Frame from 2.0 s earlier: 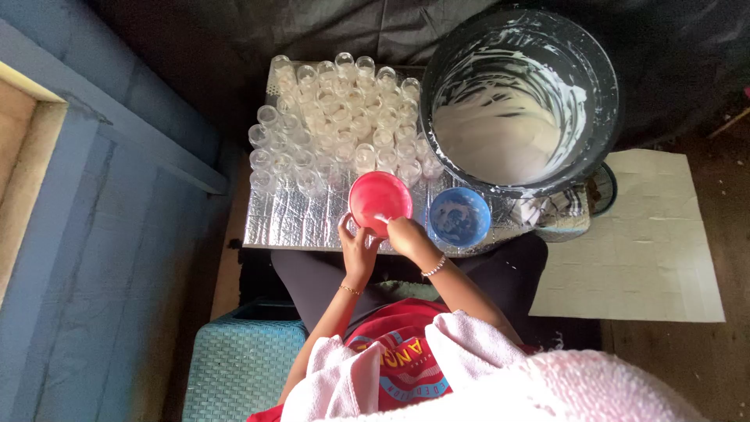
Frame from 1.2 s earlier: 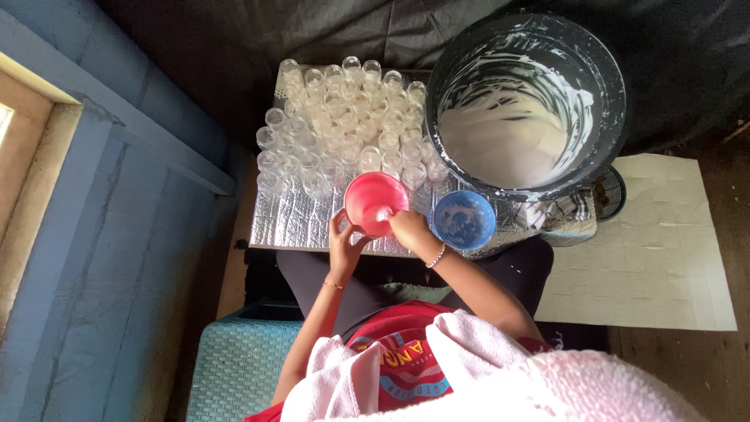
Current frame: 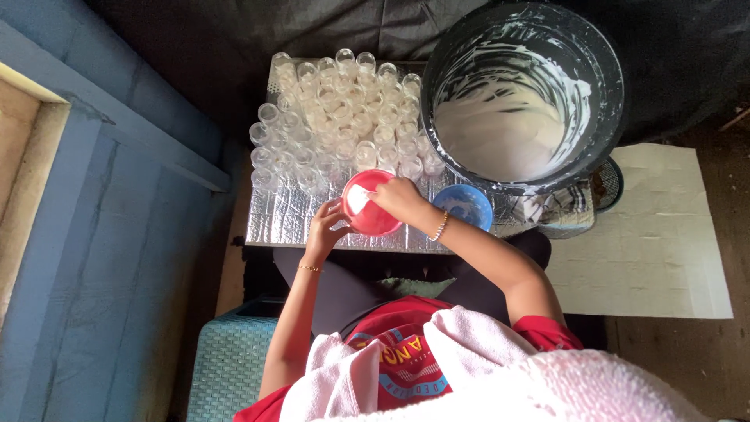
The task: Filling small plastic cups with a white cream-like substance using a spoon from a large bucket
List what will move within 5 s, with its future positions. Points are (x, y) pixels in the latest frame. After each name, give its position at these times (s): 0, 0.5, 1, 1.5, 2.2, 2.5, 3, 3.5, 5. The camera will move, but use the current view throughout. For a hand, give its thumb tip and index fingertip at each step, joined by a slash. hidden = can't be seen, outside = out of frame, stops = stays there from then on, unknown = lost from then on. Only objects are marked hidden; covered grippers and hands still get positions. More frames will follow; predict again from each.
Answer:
pink plastic spoon: (366, 196) (364, 201) (369, 211) (377, 210) (381, 206) (383, 217) (384, 218) (383, 216) (380, 202)
left hand: (355, 229)/(350, 221) (356, 226)/(350, 217) (357, 225)/(352, 217) (356, 227)/(350, 220) (385, 236)/(371, 234) (384, 236)/(371, 234) (383, 237)/(373, 236) (364, 237)/(355, 232) (356, 228)/(337, 209)
right hand: (371, 200)/(381, 204) (374, 199)/(381, 205) (362, 214)/(380, 210) (384, 189)/(390, 194) (394, 218)/(394, 210) (389, 223)/(391, 224) (391, 229)/(391, 226) (387, 218)/(393, 225) (391, 221)/(388, 208)

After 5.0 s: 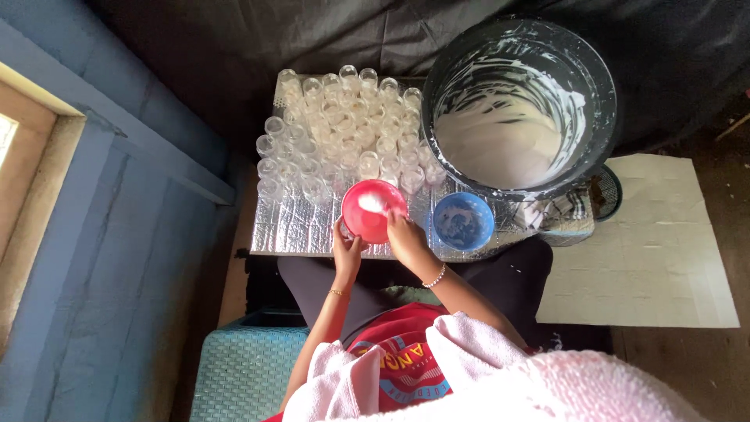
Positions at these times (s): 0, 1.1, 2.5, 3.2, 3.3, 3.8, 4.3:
pink plastic spoon: (381, 209) (382, 214) (378, 212) (379, 208) (368, 208) (393, 197) (393, 217)
left hand: (358, 234)/(339, 216) (367, 241)/(345, 230) (358, 236)/(339, 214) (362, 237)/(343, 213) (363, 236)/(343, 213) (339, 208)/(331, 205) (346, 227)/(339, 206)
right hand: (392, 227)/(389, 214) (392, 227)/(390, 216) (386, 211)/(387, 217) (390, 204)/(394, 213) (379, 207)/(382, 215) (424, 206)/(405, 199) (414, 247)/(403, 224)

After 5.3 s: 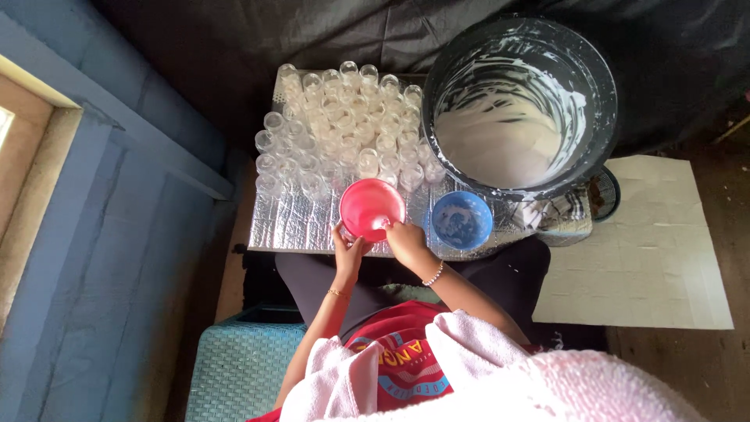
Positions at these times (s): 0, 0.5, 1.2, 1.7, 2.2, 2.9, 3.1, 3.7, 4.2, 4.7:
pink plastic spoon: (386, 224) (396, 192) (385, 190) (379, 196) (391, 205) (379, 200) (383, 224) (383, 218) stops
left hand: (360, 236)/(340, 222) (369, 246)/(348, 235) (351, 234)/(338, 230) (348, 231)/(336, 229) (350, 235)/(331, 218) (358, 240)/(337, 223) (357, 237)/(336, 221) (357, 239)/(336, 222) (359, 237)/(339, 223) (343, 227)/(333, 225)
right hand: (391, 230)/(389, 229) (407, 218)/(401, 197) (392, 214)/(390, 197) (388, 220)/(384, 204) (406, 233)/(400, 214) (397, 225)/(387, 205) (394, 230)/(385, 223) (395, 222)/(393, 227) (396, 214)/(394, 221) (384, 222)/(388, 226)

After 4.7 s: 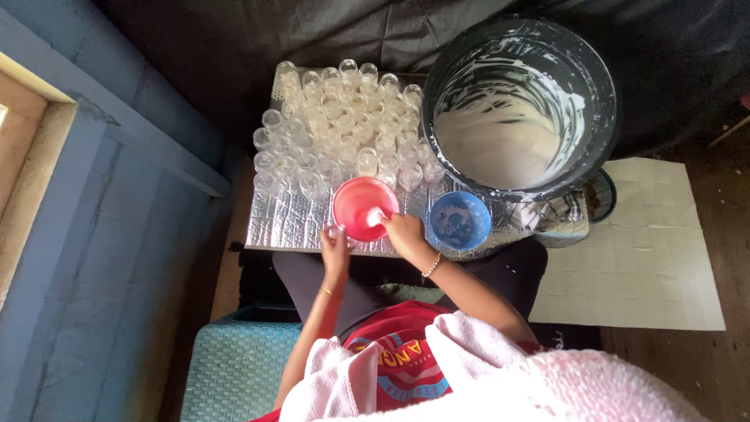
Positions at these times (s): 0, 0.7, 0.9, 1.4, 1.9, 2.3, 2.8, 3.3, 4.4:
pink plastic spoon: (380, 217) (379, 224) (378, 199) (380, 198) (372, 201) (370, 204) (365, 218) (375, 227) (377, 224)
left hand: (342, 226)/(331, 224) (354, 235)/(333, 218) (354, 237)/(333, 219) (358, 240)/(335, 226) (355, 239)/(333, 220) (354, 240)/(335, 218) (354, 237)/(333, 217) (352, 239)/(333, 217) (365, 240)/(342, 232)
right hand: (383, 222)/(387, 226) (390, 233)/(381, 223) (393, 224)/(385, 204) (391, 222)/(388, 207) (382, 208)/(379, 207) (383, 206)/(383, 212) (377, 212)/(384, 224) (380, 220)/(386, 221) (377, 226)/(385, 232)

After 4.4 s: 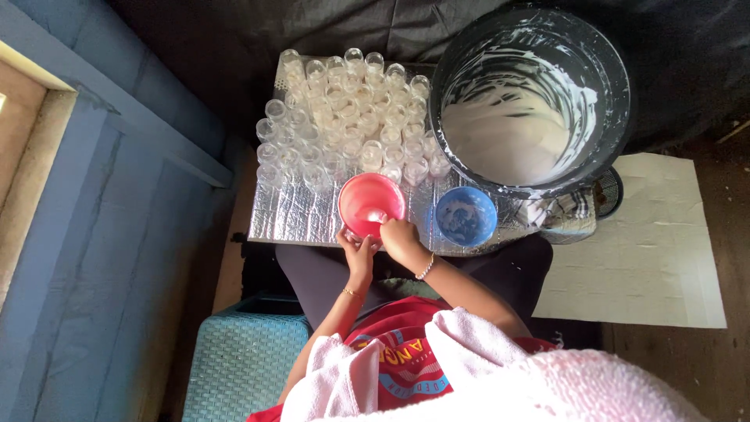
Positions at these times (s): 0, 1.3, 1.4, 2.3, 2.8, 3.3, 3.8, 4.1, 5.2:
pink plastic funnel: (371, 205) (372, 204) (371, 204) (378, 204) (375, 200) (372, 201) (372, 202) (370, 201) (355, 192)
pink plastic spoon: (382, 218) (382, 217) (383, 218) (382, 217) (384, 212) (384, 201) (372, 206) (375, 203) (419, 203)
left hand: (370, 235)/(347, 225) (371, 232)/(348, 223) (371, 231)/(349, 223) (375, 234)/(354, 226) (365, 229)/(342, 215) (352, 224)/(337, 197) (349, 223)/(337, 196) (349, 223)/(336, 197) (358, 227)/(348, 226)
right hand: (382, 220)/(390, 227) (390, 225)/(387, 218) (390, 224)/(388, 220) (389, 231)/(386, 224) (400, 229)/(388, 218) (390, 200)/(395, 211) (379, 200)/(390, 207) (380, 199)/(386, 208) (441, 229)/(435, 215)

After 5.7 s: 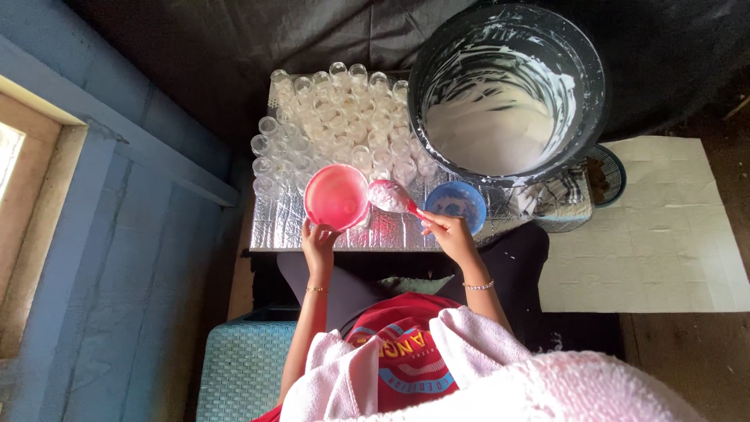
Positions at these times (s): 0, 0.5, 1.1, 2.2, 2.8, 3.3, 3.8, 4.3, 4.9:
pink plastic funnel: (337, 197) (339, 200) (342, 199) (328, 199) (328, 199) stops
pink plastic spoon: (403, 203) (401, 206) (375, 208) (390, 202) (393, 201) stops
left hand: (343, 229)/(332, 228) (344, 232)/(333, 230) (341, 233)/(332, 233) (331, 231)/(319, 232) (329, 231)/(317, 232) stops
right hand: (425, 225)/(419, 212) (422, 228)/(416, 214) (396, 236)/(388, 220) (406, 231)/(401, 213) stops

